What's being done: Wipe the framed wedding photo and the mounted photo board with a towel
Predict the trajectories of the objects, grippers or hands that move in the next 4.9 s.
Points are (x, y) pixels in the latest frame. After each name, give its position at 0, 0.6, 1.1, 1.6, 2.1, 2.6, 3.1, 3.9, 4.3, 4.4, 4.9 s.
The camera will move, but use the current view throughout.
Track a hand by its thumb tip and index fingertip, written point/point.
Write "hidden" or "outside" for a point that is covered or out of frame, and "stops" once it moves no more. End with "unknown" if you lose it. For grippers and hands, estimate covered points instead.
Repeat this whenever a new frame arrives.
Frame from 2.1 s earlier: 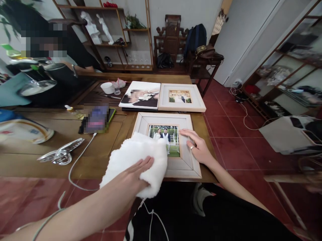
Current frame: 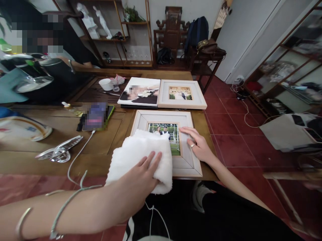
white folded towel: (141, 161) (148, 113) (150, 159) (154, 125) (156, 144) (162, 144) (165, 144) (141, 124) (171, 116) (170, 116) (132, 116)
left hand: (147, 194)/(157, 178) (153, 128)/(163, 123) (153, 189)/(165, 181) (159, 141)/(168, 136) (160, 169)/(169, 159) (171, 166)/(179, 156) (171, 172)/(178, 163) (144, 138)/(156, 135) (170, 127)/(185, 126) (168, 127)/(182, 127) (128, 128)/(144, 128)
right hand: (189, 139)/(179, 130) (189, 139)/(180, 130) (189, 139)/(180, 131) (189, 138)/(180, 130) (188, 138)/(180, 130) (188, 137)/(180, 128) (188, 134)/(183, 124) (188, 138)/(181, 125) stops

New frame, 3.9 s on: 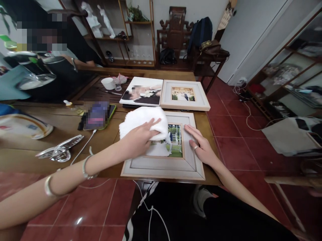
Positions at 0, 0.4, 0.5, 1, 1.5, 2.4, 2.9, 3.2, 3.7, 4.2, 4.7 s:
white folded towel: (144, 125) (175, 118) (174, 117) (134, 116) (131, 159) (138, 138) (146, 129) (146, 118) (140, 159) (146, 114) (141, 165)
left hand: (146, 139)/(159, 136) (173, 129)/(189, 127) (171, 129)/(185, 129) (130, 128)/(146, 128) (117, 182)/(146, 179) (140, 158)/(150, 153) (150, 147)/(155, 143) (149, 134)/(157, 130) (146, 186)/(155, 181) (156, 131)/(158, 126) (147, 196)/(154, 192)

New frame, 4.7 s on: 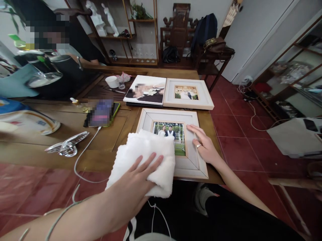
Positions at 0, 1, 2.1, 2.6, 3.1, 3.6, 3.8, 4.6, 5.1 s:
white folded towel: (143, 162) (148, 155) (157, 148) (164, 125) (169, 114) (136, 120) (130, 147) (144, 109) (142, 155)
left hand: (149, 192)/(156, 189) (158, 182)/(163, 175) (162, 174)/(174, 165) (168, 140)/(179, 133) (170, 123)/(180, 124) (139, 131)/(150, 131) (133, 164)/(148, 159) (142, 121)/(155, 120) (144, 184)/(163, 177)

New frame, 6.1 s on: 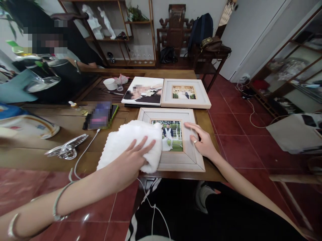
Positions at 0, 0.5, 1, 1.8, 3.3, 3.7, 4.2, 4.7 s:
white folded towel: (132, 147) (144, 117) (155, 142) (158, 152) (156, 155) (139, 112) (130, 154) (140, 112)
left hand: (132, 166)/(145, 168) (147, 132)/(158, 129) (157, 163)/(171, 155) (165, 177)/(178, 167) (161, 178)/(172, 176) (147, 123)/(155, 118) (127, 169)/(149, 170) (136, 123)/(149, 123)

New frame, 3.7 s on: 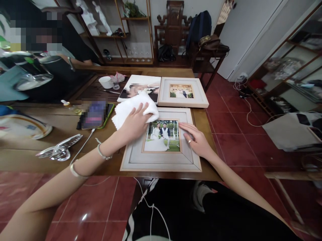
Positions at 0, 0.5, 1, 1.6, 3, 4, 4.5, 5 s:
white folded towel: (135, 111) (126, 154) (136, 112) (125, 162) (141, 133) (152, 141) (157, 129) (154, 140)
left hand: (144, 123)/(152, 117) (123, 170)/(146, 171) (133, 122)/(146, 123) (116, 187)/(138, 179) (152, 153)/(159, 145) (161, 163)/(169, 155) (165, 145)/(172, 140) (155, 162)/(170, 150)

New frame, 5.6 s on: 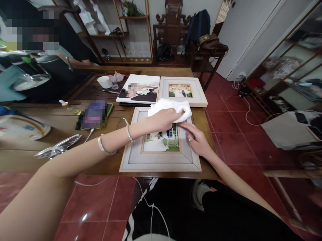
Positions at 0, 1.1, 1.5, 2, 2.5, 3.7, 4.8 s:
white folded towel: (170, 110) (163, 151) (123, 152) (135, 112) (128, 162) (166, 140) (153, 154)
left hand: (170, 120)/(179, 117) (168, 176)/(175, 167) (122, 175)/(143, 168) (136, 123)/(148, 121) (133, 184)/(144, 173) (170, 164)/(183, 156) (157, 178)/(171, 171)

